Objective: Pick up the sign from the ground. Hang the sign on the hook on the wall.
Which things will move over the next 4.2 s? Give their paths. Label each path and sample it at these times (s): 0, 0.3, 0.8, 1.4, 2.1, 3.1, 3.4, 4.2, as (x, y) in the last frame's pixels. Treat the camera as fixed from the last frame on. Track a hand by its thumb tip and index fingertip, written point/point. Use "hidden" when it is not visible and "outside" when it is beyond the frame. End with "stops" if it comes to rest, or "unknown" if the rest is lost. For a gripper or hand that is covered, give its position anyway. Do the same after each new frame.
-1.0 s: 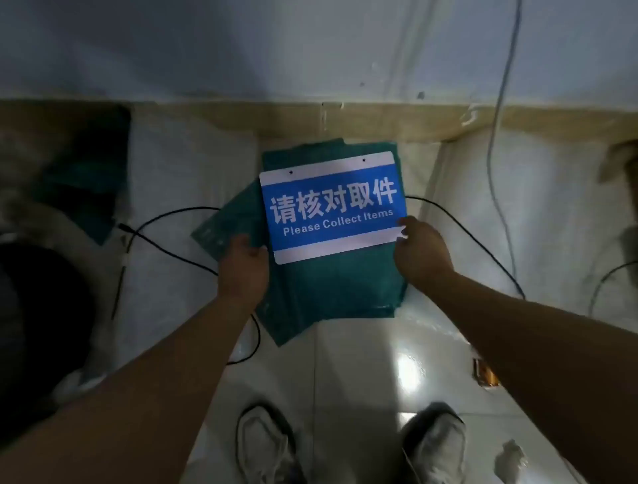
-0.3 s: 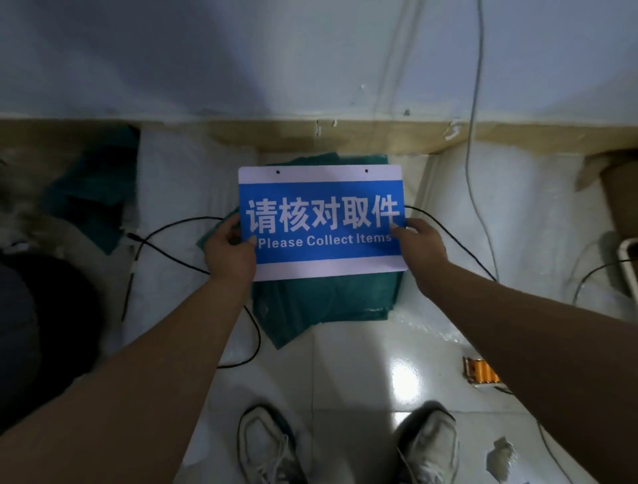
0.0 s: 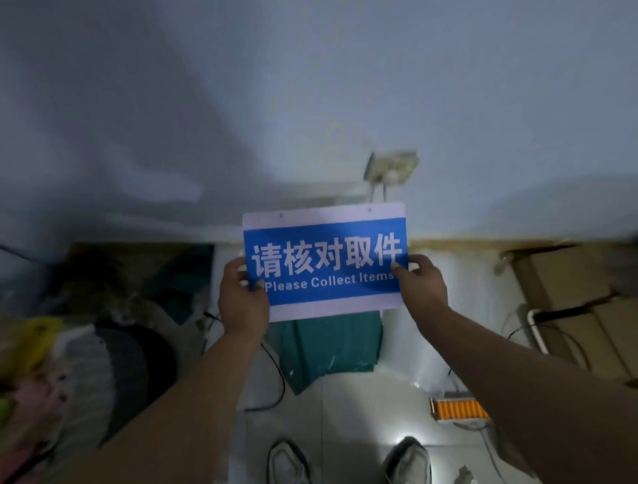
blue and white sign: (327, 260) outside hidden hidden hidden hidden hidden hidden
left hand: (257, 282)/(252, 262) outside unknown
right hand: (396, 263)/(400, 260) outside unknown

